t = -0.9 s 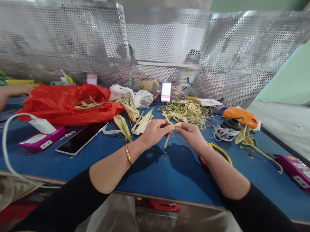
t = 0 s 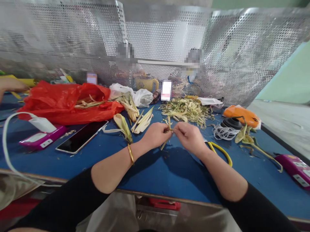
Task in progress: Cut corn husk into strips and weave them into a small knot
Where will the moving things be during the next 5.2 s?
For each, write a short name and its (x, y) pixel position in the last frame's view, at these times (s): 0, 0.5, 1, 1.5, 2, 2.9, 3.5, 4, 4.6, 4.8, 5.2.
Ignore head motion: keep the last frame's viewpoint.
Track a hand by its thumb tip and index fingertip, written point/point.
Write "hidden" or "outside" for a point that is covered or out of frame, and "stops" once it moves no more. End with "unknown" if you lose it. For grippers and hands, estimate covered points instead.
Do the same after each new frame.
left hand: (171, 132)/(168, 138) (171, 130)/(167, 135) (171, 128)/(168, 133) (172, 126)/(169, 131) (173, 124)/(170, 129) (173, 137)/(169, 142) (173, 134)/(169, 140) (173, 127)/(169, 133) (172, 127)/(168, 134) (174, 138)/(170, 143) (171, 129)/(168, 135)

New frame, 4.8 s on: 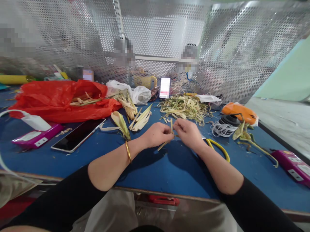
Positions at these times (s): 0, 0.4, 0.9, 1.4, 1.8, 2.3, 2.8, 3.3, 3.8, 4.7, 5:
small woven corn husk knot: (172, 131) (168, 124) (168, 122) (169, 123) (166, 121) (165, 122) (169, 126) (169, 126) (167, 128) stops
left hand: (172, 135)/(168, 140) (169, 126)/(166, 133) (170, 123)/(168, 128) (173, 122)/(170, 127) (170, 120)/(167, 125) (167, 119)/(168, 121) (171, 123)/(172, 125) (169, 122)/(171, 124) (172, 124)/(169, 128) (172, 128)/(168, 133) (174, 129)/(169, 133)
right hand: (174, 126)/(178, 131) (173, 125)/(177, 132) (174, 124)/(177, 130) (175, 123)/(177, 129) (173, 125)/(176, 131) (177, 125)/(177, 125) (168, 132)/(167, 130) (173, 127)/(175, 130) (176, 125)/(178, 127) (172, 128)/(173, 134) (173, 127)/(174, 134)

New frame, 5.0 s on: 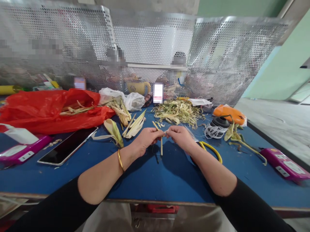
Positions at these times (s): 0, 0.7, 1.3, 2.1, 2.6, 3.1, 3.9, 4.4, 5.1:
small woven corn husk knot: (162, 134) (157, 129) (155, 128) (157, 127) (160, 130) (163, 131) (164, 138) (165, 141) (163, 133)
red and yellow handled scissors: (201, 144) (197, 145) (208, 147) (185, 154) (179, 152) (179, 153) (192, 151) (186, 154) (203, 157)
left hand: (167, 133)/(163, 138) (160, 130)/(156, 133) (159, 128)/(154, 132) (161, 123)/(164, 130) (167, 128)/(163, 136) (167, 129)/(164, 136) (170, 131)/(171, 139) (170, 137)/(174, 143) (168, 132)/(170, 134)
right hand: (166, 132)/(168, 138) (207, 156)/(206, 152) (210, 156)/(209, 144) (182, 163)/(182, 159) (171, 158)/(177, 157) (171, 157)/(179, 161) (186, 159)/(185, 155) (181, 161)/(181, 162) (200, 168)/(192, 151)

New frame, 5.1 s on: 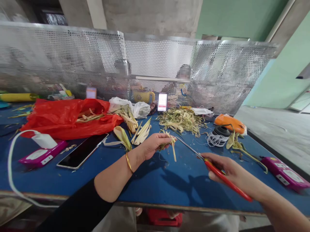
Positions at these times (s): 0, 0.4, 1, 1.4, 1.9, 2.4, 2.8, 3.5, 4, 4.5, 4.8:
small woven corn husk knot: (170, 140) (167, 135) (169, 138) (169, 138) (167, 138) (168, 142) hidden hidden hidden hidden hidden
red and yellow handled scissors: (207, 162) (209, 168) (193, 162) (192, 163) (195, 146) (188, 146) (188, 146) (193, 137) (183, 154) (184, 134) (180, 138)
left hand: (174, 140)/(176, 142) (170, 133)/(169, 133) (169, 133)/(172, 133) (169, 134)/(172, 134) (162, 130)/(170, 135) (167, 130)/(174, 138) (175, 111)/(176, 115) (174, 126)/(177, 126) (154, 125)/(152, 128) (135, 126)/(137, 128) (138, 134)/(138, 137)
right hand: (205, 174)/(196, 157) (207, 176)/(195, 164) (188, 169)/(187, 159) (185, 169)/(185, 164) (188, 149)/(189, 144) (191, 149)/(187, 142) (191, 149)/(187, 143) (194, 141)/(192, 133) (189, 160)/(180, 152) (185, 136)/(182, 131) (184, 139)/(181, 135)

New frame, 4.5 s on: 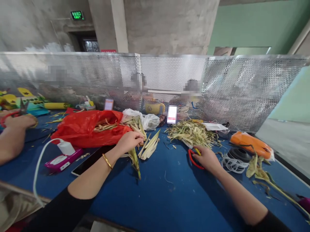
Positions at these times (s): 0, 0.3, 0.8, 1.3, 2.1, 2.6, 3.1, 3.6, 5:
red and yellow handled scissors: (193, 153) (189, 157) (189, 156) (201, 163) stops
wide pale corn husk leaf: (151, 146) (150, 146) (156, 139) (176, 160) (172, 166) (177, 171) (176, 170) (184, 168) (172, 158)
folded corn husk piece: hidden hidden hidden hidden hidden hidden hidden (167, 170) (164, 178)
left hand: (143, 140)/(145, 142) (145, 148)/(145, 151) (151, 141)/(151, 144) (176, 155)/(172, 159) (173, 155)/(172, 158) (177, 158)/(176, 165) (171, 154)/(172, 161) (172, 154)/(171, 155) (171, 158)/(168, 160)
right hand: (194, 155)/(191, 148) (193, 159)/(190, 153) (184, 153)/(184, 152) (175, 155)/(179, 160) (177, 158)/(175, 149) (177, 152)/(180, 157) (184, 151)/(182, 149) (184, 148)/(186, 149) (175, 164)/(171, 166)

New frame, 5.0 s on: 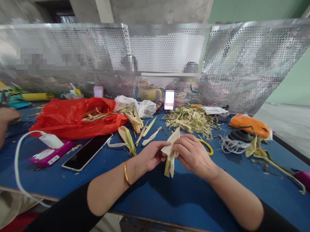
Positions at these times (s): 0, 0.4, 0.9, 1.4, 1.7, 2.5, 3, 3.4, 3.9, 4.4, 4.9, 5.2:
wide pale corn husk leaf: (172, 144) (179, 140) (181, 140) (177, 150) (182, 144) (196, 152) (180, 167) (177, 169) (176, 169) (172, 165) (174, 159) (161, 134)
narrow corn husk strip: hidden hidden hidden hidden (165, 135) (138, 125) (159, 146) (161, 144) (162, 143) (159, 143) (154, 149) (150, 153)
thin corn husk strip: hidden hidden hidden hidden hidden hidden hidden hidden hidden hidden (179, 143) (192, 132)
left hand: (171, 144)/(168, 146) (172, 140)/(174, 137) (181, 149)/(180, 143) (177, 140)/(174, 144) (170, 134)/(170, 137) (141, 120)/(140, 119) (177, 140)/(174, 142) (178, 141)/(174, 146) (177, 140)/(173, 148) (174, 139)/(171, 146) (167, 133)/(161, 140) (156, 127)/(151, 131)
right hand: (176, 150)/(171, 152) (183, 138)/(181, 141) (187, 133)/(189, 133) (183, 135)/(185, 138) (191, 131)/(191, 132) (196, 127)/(197, 130) (173, 147)/(180, 145) (176, 141)/(178, 147) (174, 142)/(177, 145) (175, 144)/(179, 149) (184, 137)/(187, 141) (215, 120)/(218, 125)

